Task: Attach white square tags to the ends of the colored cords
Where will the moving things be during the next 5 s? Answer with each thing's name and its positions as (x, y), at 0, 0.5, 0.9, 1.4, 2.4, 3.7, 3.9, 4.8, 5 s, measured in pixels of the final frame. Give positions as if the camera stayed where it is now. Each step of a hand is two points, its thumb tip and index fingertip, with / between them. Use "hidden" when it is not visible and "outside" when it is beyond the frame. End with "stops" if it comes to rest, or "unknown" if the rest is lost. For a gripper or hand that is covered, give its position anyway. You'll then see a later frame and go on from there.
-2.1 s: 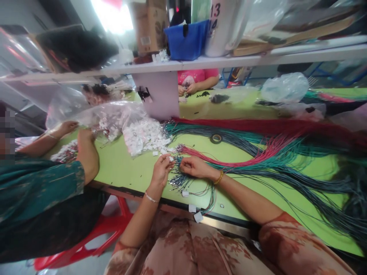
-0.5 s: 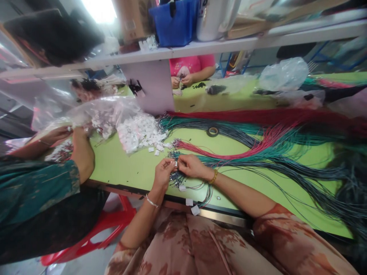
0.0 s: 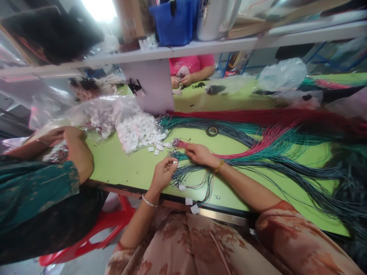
left hand: (179, 165)/(177, 162) (181, 164)/(180, 163) (182, 165)/(181, 165) (184, 165)/(183, 164) (176, 158)/(176, 157) (181, 158)/(180, 158) stops
right hand: (187, 153)/(188, 156) (184, 154)/(188, 156) (184, 153)/(189, 153) (173, 147)/(176, 149) (187, 162)/(189, 165) (179, 146)/(182, 144) (183, 141)/(183, 142) (184, 161)/(185, 162) (184, 160)/(186, 162)

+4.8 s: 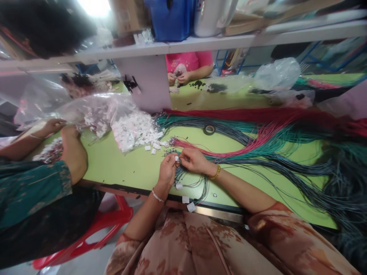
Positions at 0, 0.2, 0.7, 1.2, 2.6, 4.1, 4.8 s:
white square tag: (177, 158) (176, 159) (181, 176) hidden hidden hidden hidden
white square tag: hidden hidden hidden hidden (153, 147) (154, 146) (164, 149)
left hand: (177, 156)/(177, 156) (177, 156)/(178, 156) (186, 174)/(188, 174) (212, 198)/(211, 191) (152, 145)/(151, 145) (153, 146)/(153, 145) (163, 148)/(163, 146)
right hand: (182, 160)/(183, 161) (182, 159)/(183, 161) (184, 165)/(185, 165) (179, 154)/(179, 152) (182, 152)/(185, 154) (174, 154)/(174, 156) (172, 149)/(174, 152)

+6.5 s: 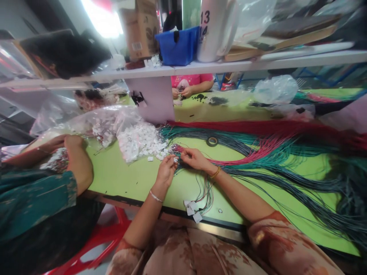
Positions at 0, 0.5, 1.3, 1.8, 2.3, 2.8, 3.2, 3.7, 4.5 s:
white square tag: (175, 160) (175, 159) (174, 159) (175, 160) (177, 161) (178, 162) (177, 161) (183, 167) (176, 161)
left hand: (176, 158)/(175, 156) (175, 157)/(175, 156) (175, 157)/(175, 155) (175, 158)/(176, 155) (178, 159)/(178, 157) (179, 159)/(178, 158) (177, 159)/(178, 157) (183, 164)/(183, 164) (176, 159)/(175, 157)
right hand: (182, 158)/(184, 160) (183, 158)/(186, 162) (183, 160)/(185, 162) (183, 162)/(185, 163) (180, 163)/(182, 166) (183, 143)/(183, 143) (180, 150)/(183, 154) (188, 142)/(189, 145) (184, 161)/(184, 162)

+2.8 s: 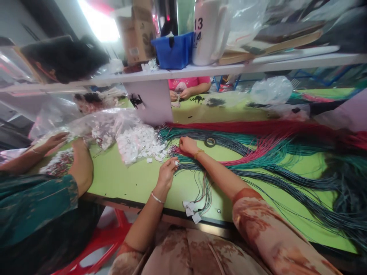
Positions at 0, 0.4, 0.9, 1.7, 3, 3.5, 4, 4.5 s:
white square tag: (176, 163) (176, 162) (182, 168) (174, 162) (173, 162) hidden hidden hidden
left hand: (177, 160)/(177, 159) (176, 160)/(176, 158) (181, 165)/(181, 165) (174, 160)/(174, 158) (174, 159)/(174, 158) (219, 218)/(215, 213) (152, 163)/(156, 162) (161, 157)/(161, 153)
right hand: (182, 144)/(182, 144) (178, 151)/(181, 155) (186, 143)/(187, 146) (182, 162)/(183, 163) (176, 167)/(176, 168) (179, 156)/(180, 160) (177, 166)/(179, 168) (177, 159)/(177, 160)

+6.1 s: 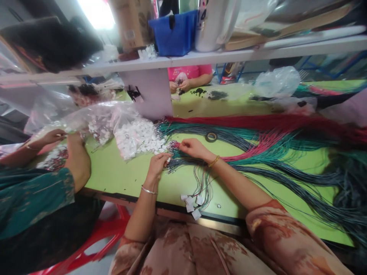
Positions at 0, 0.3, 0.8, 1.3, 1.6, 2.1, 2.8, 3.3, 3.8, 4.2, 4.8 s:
white square tag: (169, 160) (170, 161) (170, 158) (171, 155) (175, 157) (175, 157) (175, 156) (172, 156) (173, 157) (176, 157) hidden
black tape roll: (211, 137) (211, 137) (211, 137) (211, 137) (211, 137) (211, 137) (211, 137) (211, 137) (211, 137) (211, 137) (199, 138)
left hand: (170, 158)/(172, 157) (170, 158)/(173, 157) (170, 155)/(171, 154) (172, 154)/(171, 153) (175, 155)/(174, 153) (176, 156)/(175, 154) (175, 155)/(174, 153) (173, 154)/(171, 153) (177, 155)/(175, 155) (177, 154)/(175, 156) (180, 158)/(183, 159)
right hand: (180, 149)/(181, 151) (180, 151)/(181, 153) (178, 148)/(180, 150) (180, 157)/(180, 157) (179, 157)/(180, 159) (178, 155)/(177, 154) (179, 154)/(177, 158) (180, 157)/(183, 160) (179, 157)/(182, 160) (179, 155)/(181, 159) (200, 140)/(201, 143)

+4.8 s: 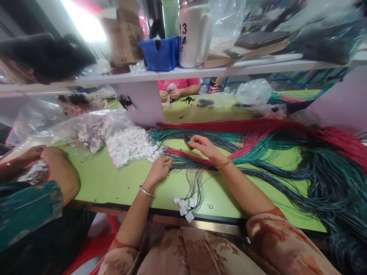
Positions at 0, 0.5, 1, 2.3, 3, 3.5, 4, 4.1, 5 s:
black tape roll: (189, 143) (173, 162) (172, 161) (172, 164) (171, 163) (170, 159) (175, 170) (178, 170) (204, 143)
left hand: (172, 163)/(175, 163) (174, 155)/(175, 155) (173, 155)/(170, 155) (171, 158)/(173, 160) (171, 158)/(173, 161) (166, 158)/(168, 158) unknown
right hand: (190, 145)/(191, 148) (176, 164)/(178, 166) (176, 167)/(176, 164) (166, 155)/(171, 158) (167, 159)/(167, 160) (168, 156)/(173, 150) (171, 167)/(173, 168) (174, 164)/(177, 169) (203, 143)/(205, 140)

